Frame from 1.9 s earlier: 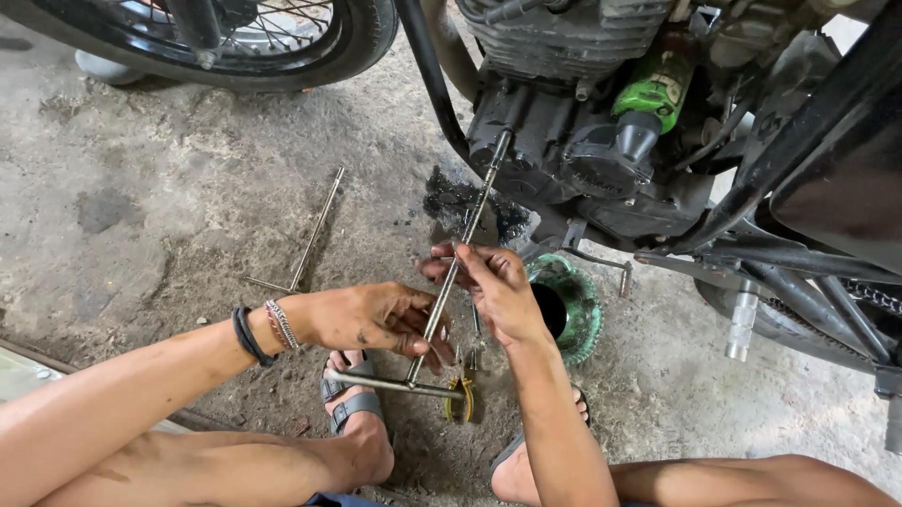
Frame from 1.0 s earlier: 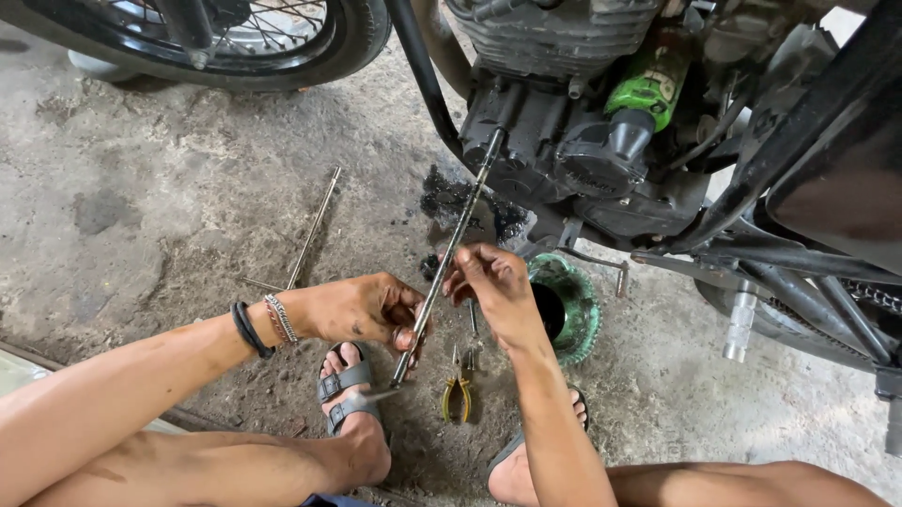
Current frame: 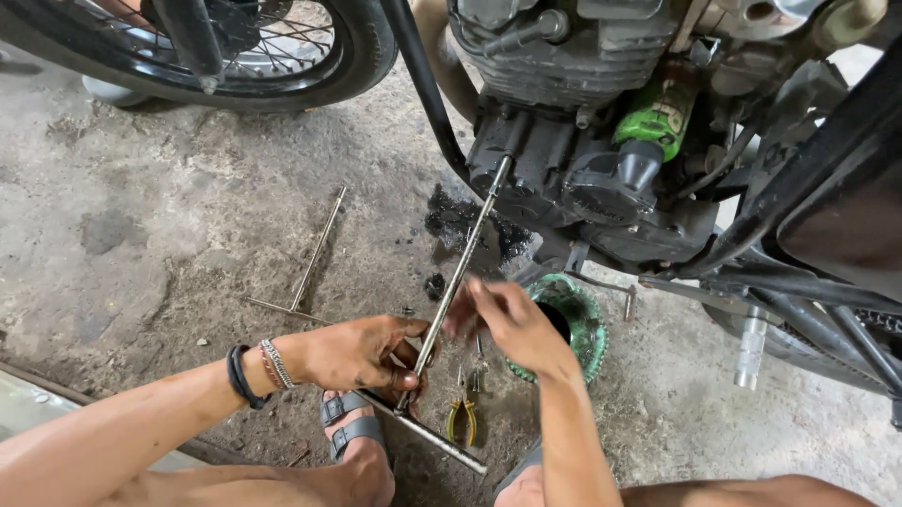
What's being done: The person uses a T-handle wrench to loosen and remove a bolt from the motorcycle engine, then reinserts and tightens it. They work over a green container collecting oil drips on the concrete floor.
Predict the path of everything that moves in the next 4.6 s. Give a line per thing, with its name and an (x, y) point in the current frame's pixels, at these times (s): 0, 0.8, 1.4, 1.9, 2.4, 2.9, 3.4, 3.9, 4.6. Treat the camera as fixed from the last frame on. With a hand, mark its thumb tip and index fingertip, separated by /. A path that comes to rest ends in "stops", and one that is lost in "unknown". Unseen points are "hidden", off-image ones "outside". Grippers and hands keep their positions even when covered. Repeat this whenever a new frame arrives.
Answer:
large metal T-handle socket wrench: (450, 296) (450, 297) (452, 291) (450, 291) (454, 295) (446, 296) (449, 298) (459, 303) (467, 300)
left hand: (419, 380)/(440, 337) (414, 382)/(431, 337) (426, 371)/(438, 332) (392, 370)/(386, 347) (403, 373)/(422, 378) (415, 469)/(380, 427) (460, 454)/(445, 438) (380, 442)/(358, 403) (444, 461)/(457, 462)
right hand: (466, 286)/(451, 332) (409, 431)/(403, 434) (482, 299)/(457, 300) (453, 278)/(459, 292) (453, 290)/(454, 304) (446, 283)/(440, 289) (451, 278)/(441, 287) (462, 278)/(456, 289) (466, 277)/(467, 292)

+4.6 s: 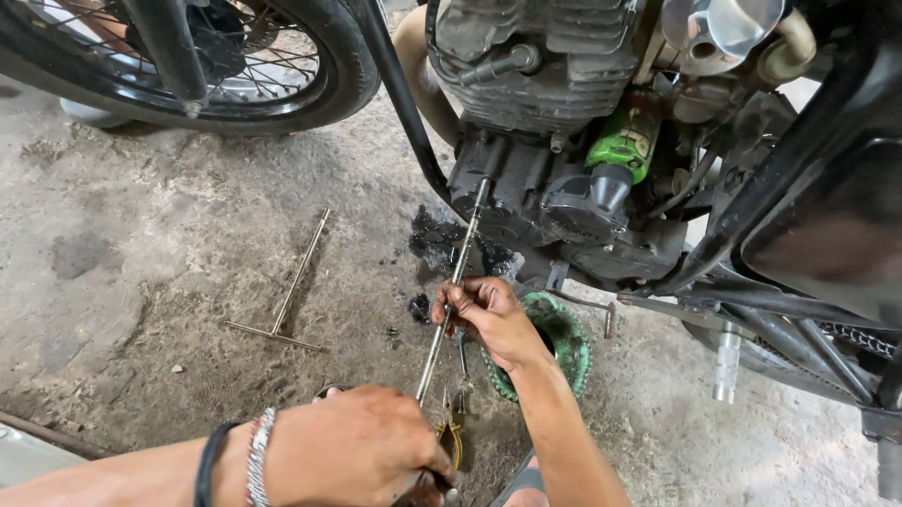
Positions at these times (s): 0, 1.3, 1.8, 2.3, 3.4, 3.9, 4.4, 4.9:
left hand: (422, 481)/(436, 482) (385, 467)/(388, 402) (444, 458)/(451, 454) (363, 435)/(401, 362) (407, 474)/(334, 429) (386, 441)/(355, 413) (410, 448)/(353, 420) (410, 437)/(345, 410)
right hand: (445, 294)/(445, 309) (450, 286)/(444, 299) (451, 283)/(446, 298) (444, 281)/(438, 288) (454, 271)/(447, 281) (451, 275)/(443, 285) (450, 275)/(442, 286) (448, 275)/(437, 292)

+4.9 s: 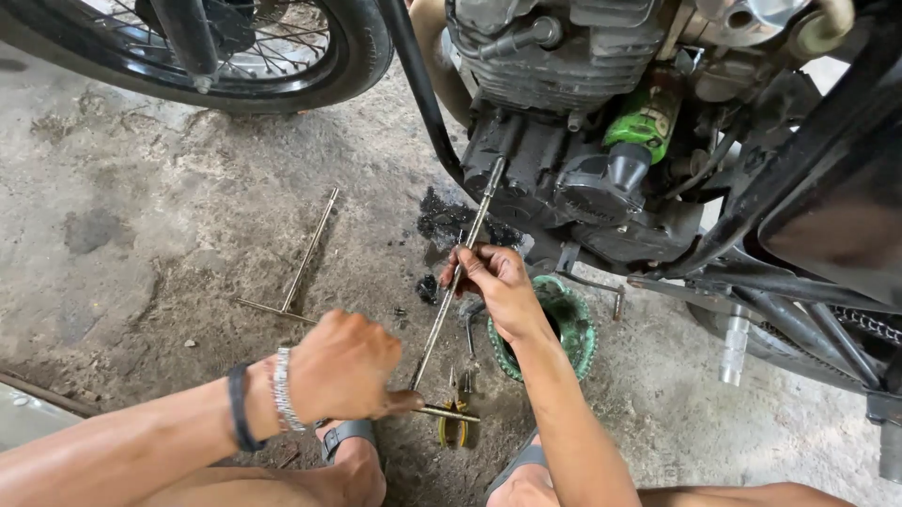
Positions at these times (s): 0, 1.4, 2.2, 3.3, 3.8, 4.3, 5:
large metal T-handle socket wrench: (450, 293) (467, 306) (449, 295) (463, 300) (460, 299) (458, 299) (448, 301)
left hand: (419, 410)/(357, 383) (409, 427)/(456, 435) (403, 427)/(382, 422) (414, 451)/(380, 442) (405, 438)/(452, 444) (378, 410)/(432, 442) (423, 449)/(371, 409)
right hand: (459, 253)/(448, 270) (478, 249)/(468, 266) (458, 268)/(455, 267) (470, 253)/(470, 261) (465, 253)/(470, 257) (466, 253)/(467, 257) (471, 243)/(472, 257)

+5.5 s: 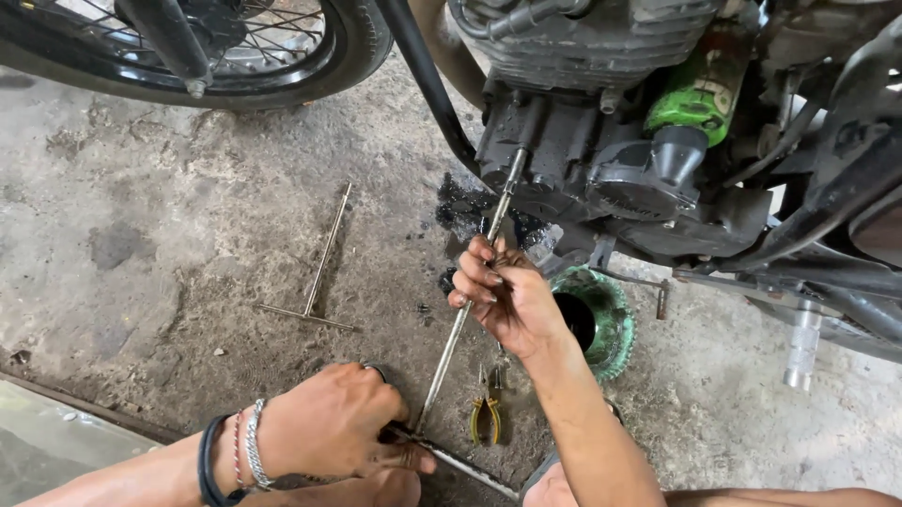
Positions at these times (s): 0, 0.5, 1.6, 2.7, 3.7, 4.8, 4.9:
large metal T-handle socket wrench: (465, 307) (462, 306) (461, 304) (460, 314) (471, 317) (473, 320) (446, 351)
left hand: (433, 475)/(368, 439) (433, 457)/(382, 427) (428, 444)/(400, 438) (396, 457)/(389, 465) (441, 465)/(427, 451) (438, 495)/(395, 470) (418, 501)/(407, 490)
right hand: (479, 257)/(490, 261) (474, 263)/(486, 264) (483, 255)/(468, 276) (466, 287)/(456, 303) (484, 257)/(479, 266) (478, 278)/(469, 281) (443, 308)/(440, 313)

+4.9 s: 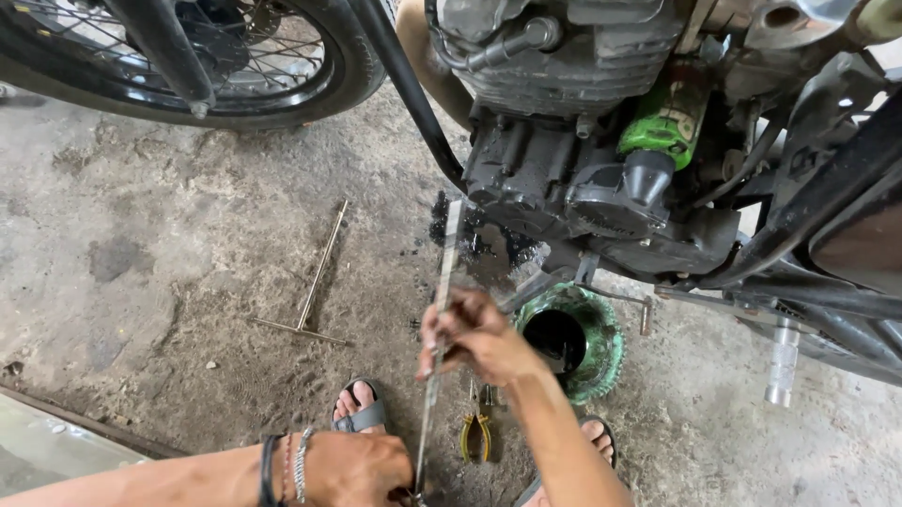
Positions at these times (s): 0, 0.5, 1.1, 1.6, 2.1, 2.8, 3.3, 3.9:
large metal T-handle socket wrench: (435, 359) (446, 373) (590, 410) (646, 452) (658, 419) (656, 418) (658, 414) (659, 423)
left hand: outside/(394, 499) (393, 459)/(390, 439) (393, 306)/(384, 289) (407, 338)/(396, 320) (402, 318)/(418, 308) (395, 334)/(413, 326) (401, 342)/(418, 335) (418, 311)/(434, 308)
right hand: (433, 316)/(429, 321) (433, 347)/(431, 345) (564, 406)/(574, 418) (609, 451)/(601, 449) (615, 424)/(618, 425) (616, 421)/(615, 426) (623, 419)/(626, 427) (628, 425)/(614, 423)

